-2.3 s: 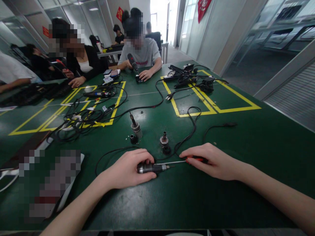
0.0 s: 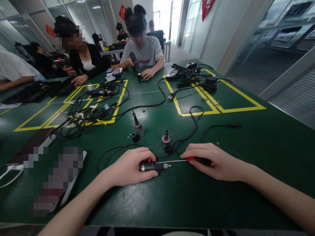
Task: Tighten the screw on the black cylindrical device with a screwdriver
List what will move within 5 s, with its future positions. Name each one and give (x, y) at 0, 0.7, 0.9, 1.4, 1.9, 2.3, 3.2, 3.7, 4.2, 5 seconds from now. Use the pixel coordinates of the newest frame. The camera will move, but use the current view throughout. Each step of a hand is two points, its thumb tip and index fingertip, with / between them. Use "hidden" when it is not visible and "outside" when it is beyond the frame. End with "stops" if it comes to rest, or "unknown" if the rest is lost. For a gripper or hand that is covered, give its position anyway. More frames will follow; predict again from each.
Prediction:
right hand: (189, 160)/(180, 162) (192, 166)/(182, 160) (194, 163)/(187, 162) (192, 163)/(189, 164) (188, 160)/(184, 164) (189, 162)/(183, 161) (189, 161)/(180, 159) (188, 162)/(181, 162) (189, 164)/(180, 162) (190, 165)/(183, 163)

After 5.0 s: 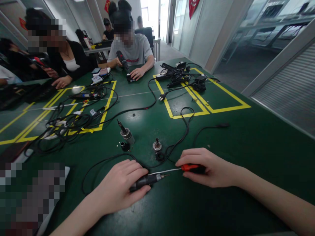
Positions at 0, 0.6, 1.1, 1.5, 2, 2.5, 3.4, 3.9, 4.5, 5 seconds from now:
right hand: (183, 172)/(176, 170) (184, 171)/(175, 171) (184, 171)/(177, 173) (181, 172)/(175, 172) (181, 171)/(176, 171) (179, 171)/(176, 172) (181, 166)/(179, 167) (180, 172)/(182, 172) stops

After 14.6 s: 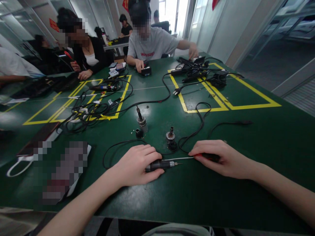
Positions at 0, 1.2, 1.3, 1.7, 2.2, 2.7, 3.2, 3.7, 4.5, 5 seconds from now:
red and black screwdriver: (197, 156) (197, 159) (197, 160) (197, 159) (197, 157) (198, 160) (201, 163) hidden hidden hidden
black cylindrical corded device: (154, 166) (155, 166) (155, 166) (155, 166) (154, 166) (155, 168) (156, 174) stops
left hand: (162, 169)/(160, 163) (162, 171)/(160, 163) (162, 170)/(160, 164) (161, 170)/(160, 164) (161, 170)/(160, 165) (160, 174)/(158, 167) (161, 179)/(157, 171) (163, 179)/(157, 172) (163, 180)/(160, 173) (163, 180)/(161, 173)
right hand: (195, 157)/(190, 161) (195, 160)/(188, 166) (194, 160)/(188, 166) (193, 159)/(188, 163) (196, 156)/(188, 160) (195, 160)/(189, 162) (193, 163)/(189, 167) (169, 171)/(167, 176) (170, 170)/(168, 177) (167, 170)/(169, 176)

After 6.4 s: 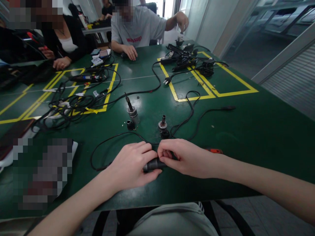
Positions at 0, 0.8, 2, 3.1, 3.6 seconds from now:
red and black screwdriver: (201, 151) (201, 151) (186, 143) (188, 136) (188, 141)
black cylindrical corded device: (151, 165) (152, 166) (149, 164) (146, 158) (145, 176)
left hand: (157, 169)/(155, 162) (159, 168)/(155, 162) (158, 174)/(145, 164) (150, 170)/(148, 152) (142, 182)/(147, 171)
right hand: (163, 159)/(165, 163) (165, 161)/(167, 163) (181, 146)/(183, 147) (187, 139)/(190, 141) (188, 144)/(191, 146)

